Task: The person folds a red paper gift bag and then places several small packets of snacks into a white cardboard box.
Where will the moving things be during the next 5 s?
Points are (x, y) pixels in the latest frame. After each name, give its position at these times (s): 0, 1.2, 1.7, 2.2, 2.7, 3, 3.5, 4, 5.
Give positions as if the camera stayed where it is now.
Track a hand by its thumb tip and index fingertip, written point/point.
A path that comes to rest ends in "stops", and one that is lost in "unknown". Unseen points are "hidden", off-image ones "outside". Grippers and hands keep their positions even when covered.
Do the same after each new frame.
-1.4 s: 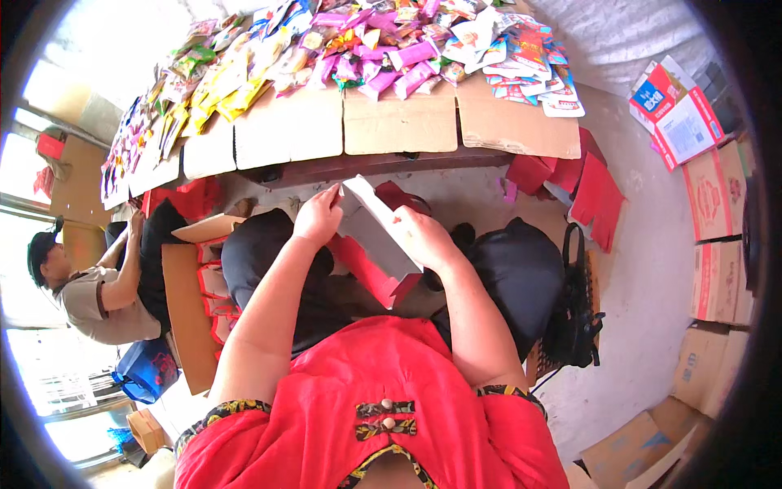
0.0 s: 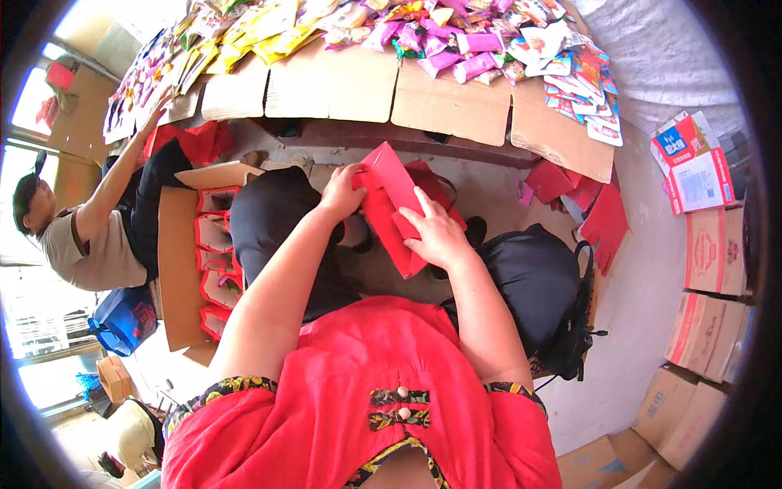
red cardboard gift box with white interior: (396, 208) (397, 212) (396, 212) (397, 213) (396, 214) (399, 215) (401, 215) (402, 216) (405, 221)
left hand: (363, 190)/(360, 166) (371, 197)/(356, 162) (369, 199)/(350, 161) (389, 222)/(375, 207) (371, 207)/(370, 200) (366, 207)/(375, 202) (366, 205)/(382, 200) (364, 199)/(379, 192) (373, 206)/(387, 200)
right hand: (414, 241)/(405, 211) (430, 226)/(429, 187) (419, 221)/(422, 187) (422, 217)/(424, 189) (423, 224)/(424, 194) (422, 221)/(428, 197) (424, 198)/(429, 198) (424, 199)/(426, 190) (424, 208)/(423, 200)

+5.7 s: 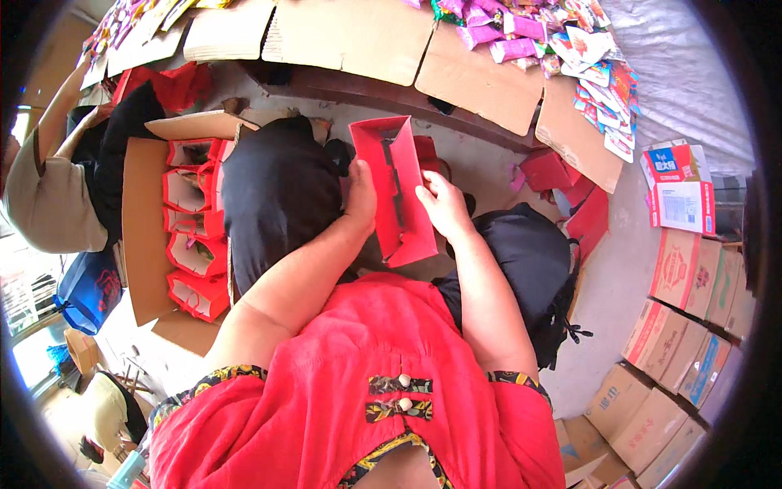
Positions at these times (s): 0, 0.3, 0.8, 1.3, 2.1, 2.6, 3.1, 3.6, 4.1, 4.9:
red cardboard gift box with white interior: (395, 191) (400, 192) (400, 193) (405, 193) (417, 188) (414, 201) (403, 203) (416, 202) (407, 195) (412, 189)
left hand: (354, 160)/(376, 156) (372, 169)/(376, 168) (382, 174)/(381, 166) (388, 183)/(370, 154) (412, 211)/(390, 169) (398, 202)/(384, 161) (393, 227)/(387, 211) (392, 192)/(380, 198) (341, 164)/(335, 110) (360, 141)/(367, 145)
right hand: (416, 187)/(420, 172) (417, 185)/(424, 165) (411, 192)/(426, 164) (414, 196)/(429, 153) (428, 190)/(434, 146) (424, 192)/(437, 150) (431, 183)/(429, 178) (453, 176)/(450, 161) (456, 179)/(447, 176) (462, 166)/(535, 152)

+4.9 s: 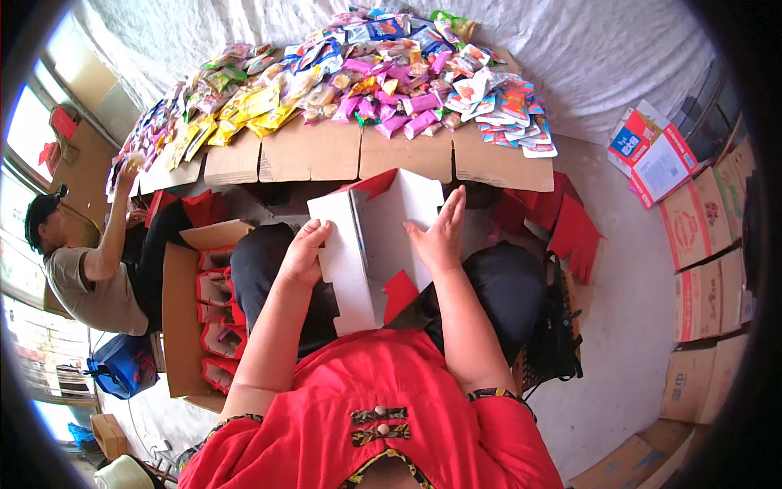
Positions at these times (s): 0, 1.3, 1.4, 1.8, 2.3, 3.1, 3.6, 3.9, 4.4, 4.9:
red cardboard gift box with white interior: (373, 248) (379, 263) (378, 263) (368, 264) (366, 262) (353, 259) (349, 262) (348, 259) (358, 260) (362, 262)
left hand: (328, 222)/(333, 224) (363, 207)/(355, 218) (355, 204)/(347, 195) (363, 215)/(361, 181) (340, 213)/(347, 195) (306, 208)/(299, 196) (306, 214)/(302, 192) (307, 213)/(303, 192) (316, 211)/(309, 196) (324, 219)/(319, 204)
right hand: (409, 223)/(457, 189) (403, 232)/(398, 209) (403, 230)/(398, 208) (394, 240)/(388, 222) (389, 240)/(389, 209) (413, 275)/(409, 229) (377, 276)/(373, 258) (370, 294)/(364, 279) (409, 270)/(421, 245) (388, 295)/(392, 280)

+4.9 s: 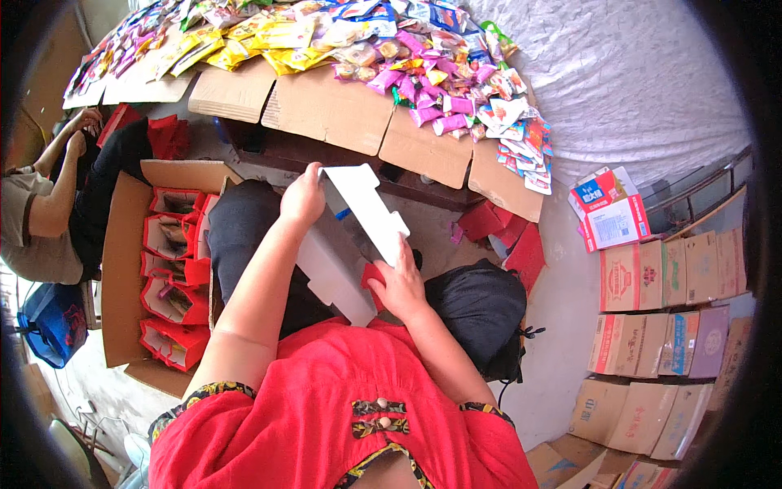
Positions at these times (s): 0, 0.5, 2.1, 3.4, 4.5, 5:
red cardboard gift box with white interior: (351, 241) (350, 241) (363, 236) (370, 234) (357, 244) (354, 242)
left hand: (318, 185)/(315, 167) (315, 186)/(312, 161) (319, 191)/(309, 176) (321, 215)/(313, 180) (304, 227)/(308, 191) (302, 224)/(307, 195)
right hand: (372, 280)/(378, 266) (379, 279)/(390, 272) (393, 274)/(416, 240) (445, 247)/(446, 242) (397, 259)/(409, 242) (398, 249)/(407, 240)

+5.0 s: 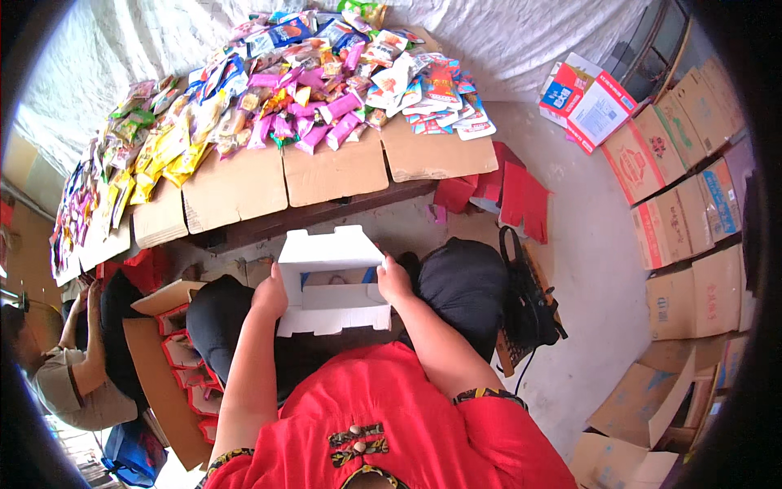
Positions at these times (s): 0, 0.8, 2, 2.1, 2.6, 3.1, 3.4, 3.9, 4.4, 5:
red cardboard gift box with white interior: (332, 280) (332, 275) (334, 277) (334, 276) (334, 277) (334, 275) (336, 274) (332, 261) stops
left hand: (277, 289)/(270, 261) (288, 289)/(267, 254) (290, 292)/(269, 255) (290, 292)/(269, 256) (290, 292)/(269, 255) (294, 288)/(270, 251) (293, 284)/(271, 249) (286, 264)/(272, 252) (272, 255)/(261, 252) (277, 264)/(255, 244)
right hand: (378, 265)/(384, 250) (365, 253)/(383, 241) (363, 263)/(385, 242) (363, 264)/(385, 242) (364, 266)/(383, 242) (365, 271)/(384, 235) (363, 323)/(349, 293) (367, 297)/(370, 275) (370, 272)/(388, 231) (383, 277)/(389, 240)

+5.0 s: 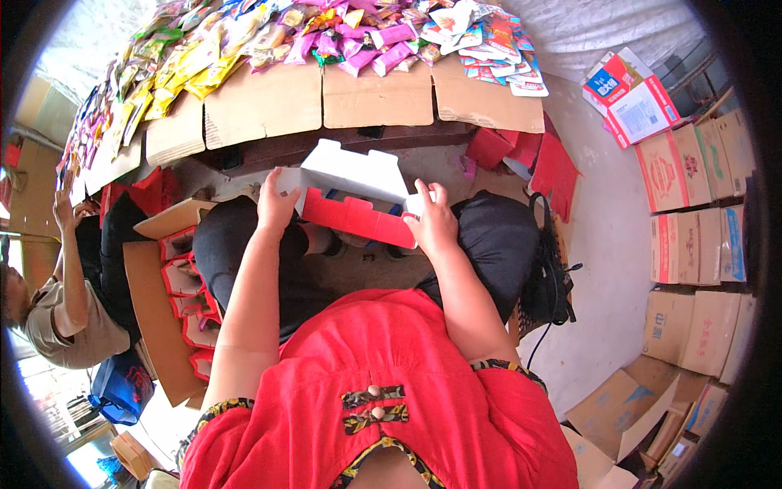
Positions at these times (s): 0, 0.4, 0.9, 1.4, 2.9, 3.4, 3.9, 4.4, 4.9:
left hand: (295, 192)/(274, 169) (307, 199)/(295, 168) (297, 189)/(298, 164) (304, 194)/(299, 169) (296, 206)/(300, 173) (302, 217)/(304, 182) (303, 220)/(309, 182) (306, 219)/(318, 186) (307, 206)/(308, 180)
right hand: (407, 219)/(420, 182) (411, 214)/(424, 181) (415, 204)/(415, 198) (409, 209)/(413, 198) (402, 230)/(399, 199) (408, 215)/(406, 191) (410, 212)/(409, 190) (413, 208)/(405, 187) (411, 204)/(398, 176)

